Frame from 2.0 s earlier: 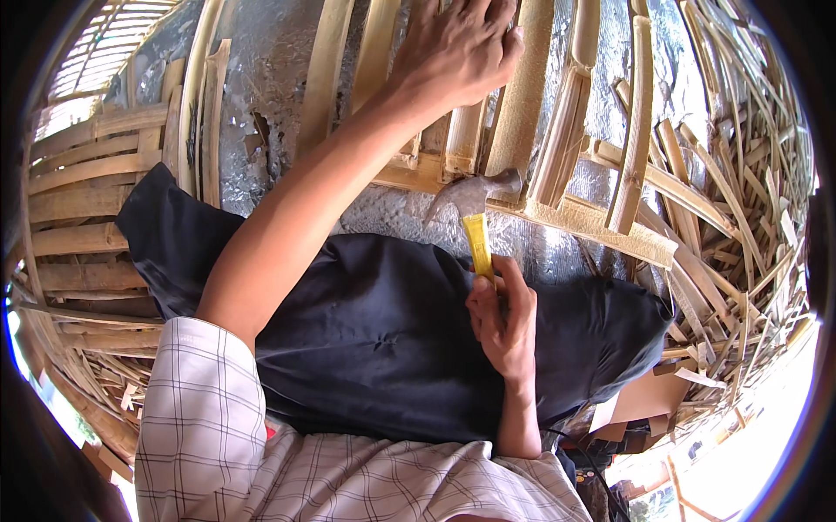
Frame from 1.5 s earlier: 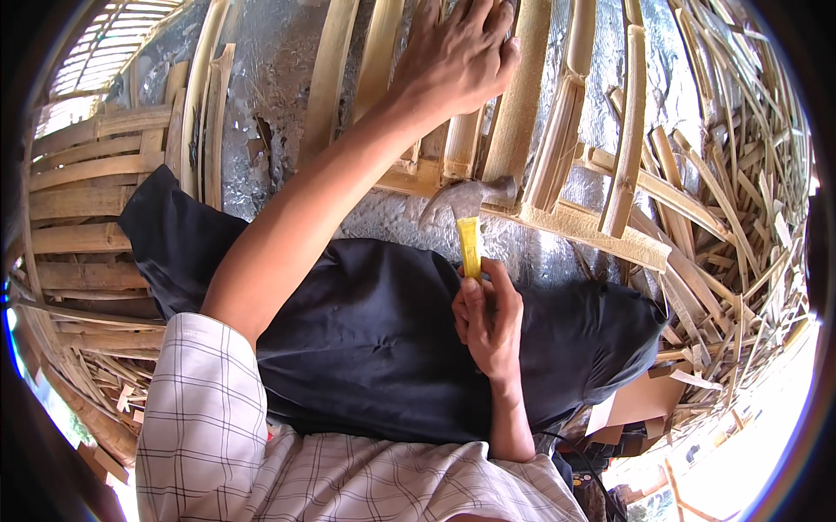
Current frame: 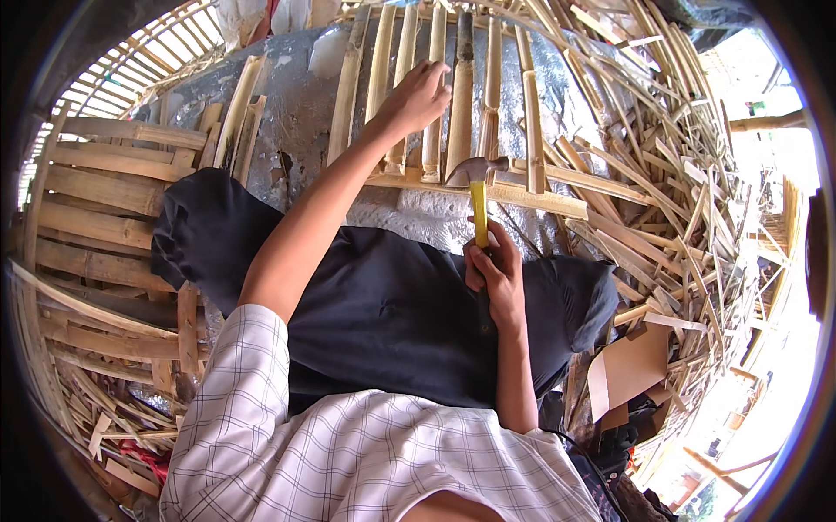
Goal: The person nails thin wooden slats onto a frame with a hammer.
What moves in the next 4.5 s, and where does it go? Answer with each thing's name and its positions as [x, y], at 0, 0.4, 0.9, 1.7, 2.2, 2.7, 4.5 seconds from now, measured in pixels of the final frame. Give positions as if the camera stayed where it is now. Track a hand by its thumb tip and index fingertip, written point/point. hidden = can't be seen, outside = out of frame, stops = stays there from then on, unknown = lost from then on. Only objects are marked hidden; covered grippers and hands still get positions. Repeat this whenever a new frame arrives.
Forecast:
claw hammer with yellow and black handle: [481, 224] [460, 190] [472, 190] [448, 132] [429, 119] [430, 116] [498, 176]
left hand: [446, 89]/[443, 73] [420, 146]/[437, 113] [453, 140]/[466, 117] [433, 137]/[436, 121] [427, 177]/[429, 109] [429, 187]/[425, 118] [417, 160]/[421, 123]
right hand: [470, 248]/[472, 220] [460, 218]/[468, 188] [488, 219]/[483, 192] [481, 49]/[482, 87] [424, 27]/[431, 59] [419, 30]/[422, 25] [538, 220]/[541, 194]

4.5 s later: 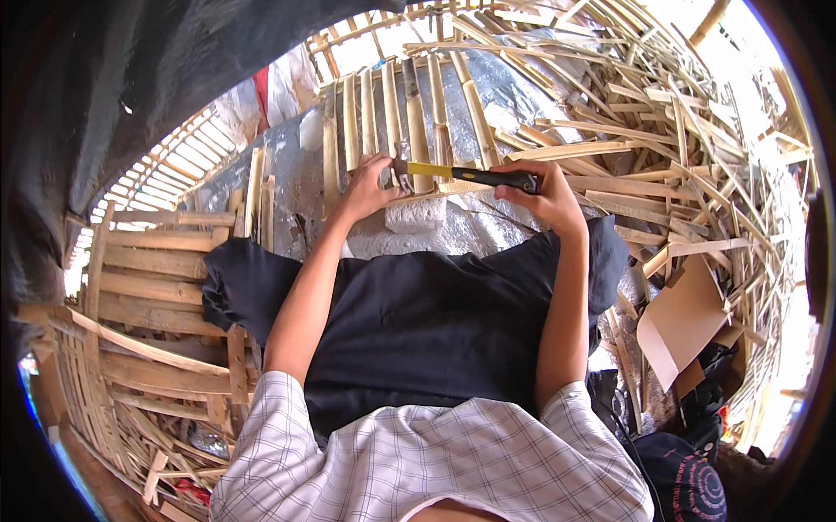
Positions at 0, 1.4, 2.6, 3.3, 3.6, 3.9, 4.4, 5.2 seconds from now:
claw hammer with yellow and black handle: [451, 172] [468, 124] [495, 153] [510, 127] [519, 132] [494, 128] stops
left hand: [399, 190]/[393, 160] [394, 190]/[388, 182] [412, 191]/[403, 182] [416, 171]/[406, 158] [416, 178]/[414, 160] [353, 157]/[350, 151] [243, 216]/[242, 214] [248, 223]/[244, 222]
right hand: [499, 194]/[496, 172] [451, 162]/[462, 180] [464, 177]/[487, 198] [474, 156]/[494, 179] [486, 146]/[506, 173] [462, 158]/[477, 169] [465, 167]/[478, 174] [475, 168]/[480, 173]

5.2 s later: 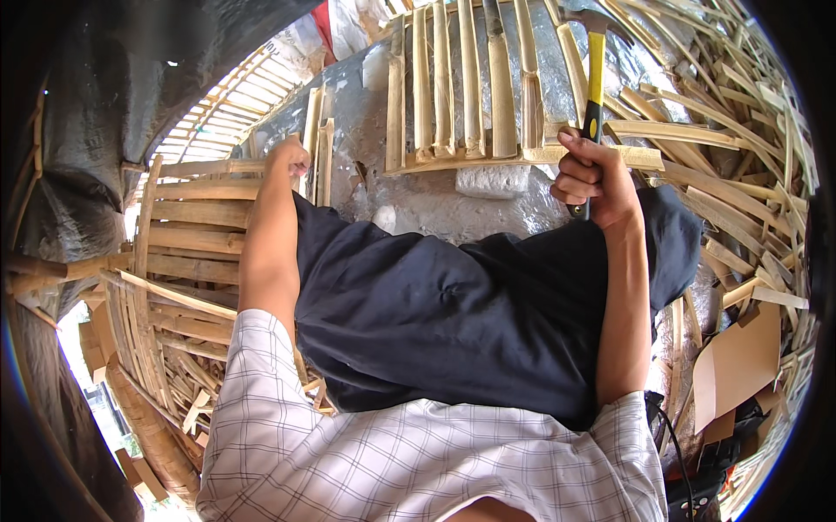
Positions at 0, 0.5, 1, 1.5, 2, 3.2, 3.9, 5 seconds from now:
claw hammer with yellow and black handle: [594, 97] [600, 98] [597, 100] [589, 107] [581, 107] [567, 119] [553, 182] [564, 186]
left hand: [306, 165]/[302, 164] [396, 96]/[399, 94] [496, 141]/[504, 135] [503, 143]/[511, 136] [507, 142]/[520, 109] [514, 143]/[515, 110] [521, 142]/[514, 111] [523, 145]/[515, 115]
right hand: [570, 137]/[576, 145] [572, 133]/[585, 144] [572, 133]/[586, 149] [569, 140]/[578, 155] [563, 144]/[576, 157] [551, 166]/[567, 181] [542, 229]/[542, 231] [552, 225]/[559, 240]

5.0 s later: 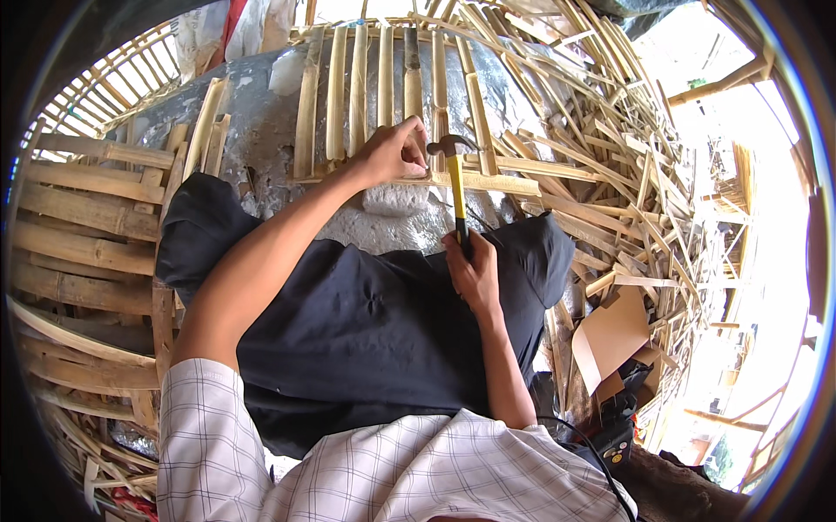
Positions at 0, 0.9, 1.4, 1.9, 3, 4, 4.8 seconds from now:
left hand: [423, 168]/[422, 141] [419, 162]/[421, 150] [414, 162]/[415, 156] [415, 164]/[411, 159] [414, 166]/[412, 148] stops
right hand: [447, 239]/[452, 252] [448, 240]/[447, 250] [449, 239]/[446, 246] [451, 241]/[449, 250] [451, 243]/[459, 253] [457, 242]/[466, 249] [462, 240]/[470, 244]

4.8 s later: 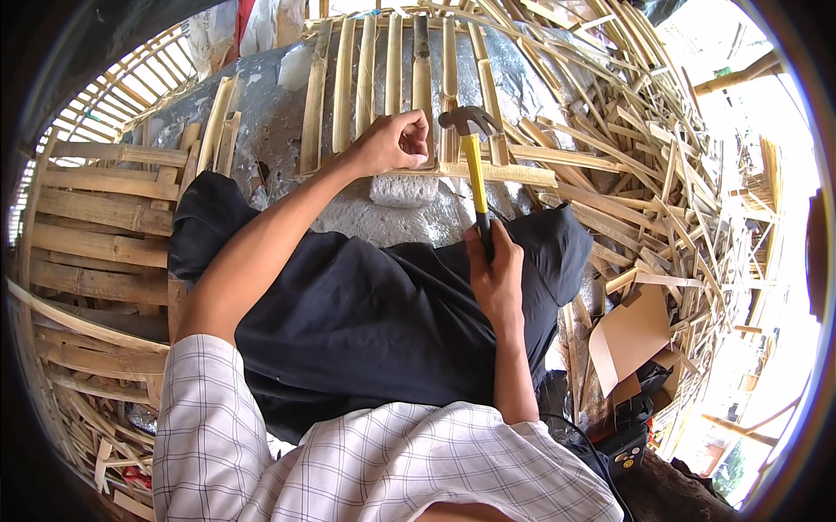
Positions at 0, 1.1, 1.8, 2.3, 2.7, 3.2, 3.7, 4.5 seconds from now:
claw hammer with yellow and black handle: [478, 191] [458, 201] [469, 188] [459, 183] [462, 183] [464, 185] [463, 181] [470, 151]
left hand: [424, 159]/[418, 141] [414, 142]/[418, 131] [403, 137]/[414, 134] [403, 138]/[413, 134] [403, 141]/[418, 136] [388, 141]/[422, 132] stops
right hand: [469, 233]/[478, 237] [464, 237]/[477, 240] [463, 231]/[478, 232] [460, 227]/[476, 223] [462, 229]/[476, 224] [464, 231]/[479, 227] [475, 226]/[491, 213] [486, 205]/[503, 201]

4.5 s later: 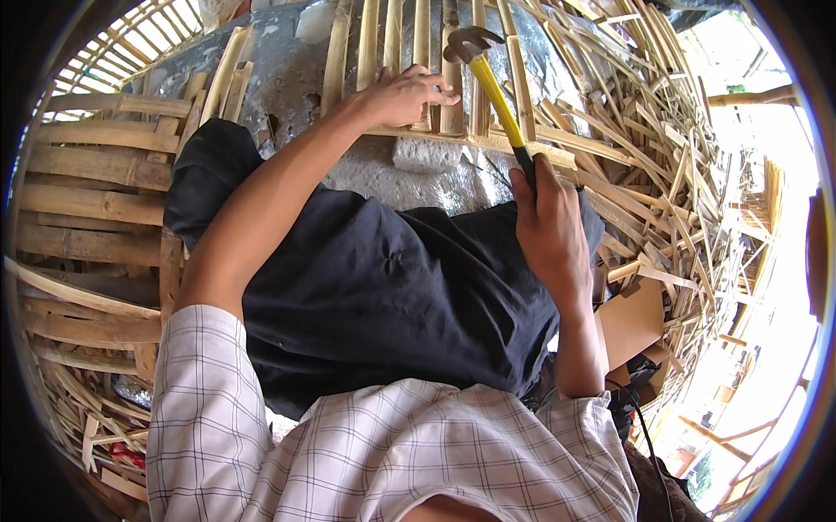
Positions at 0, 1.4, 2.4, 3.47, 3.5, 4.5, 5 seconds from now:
claw hammer with yellow and black handle: [507, 124] [500, 140] [504, 147] [505, 150] [505, 150] [514, 169] [508, 172]
left hand: [410, 106]/[448, 107] [420, 109]/[448, 107] [444, 121]/[459, 126] [451, 121]/[458, 126] [451, 121]/[457, 125] [450, 125]/[467, 117] [466, 136]/[478, 122]
right hand: [519, 180]/[534, 178] [498, 190]/[513, 181] [494, 177]/[495, 198] [495, 179]/[496, 203] [495, 179]/[496, 204] [509, 217]/[522, 211] [505, 216]/[520, 210]

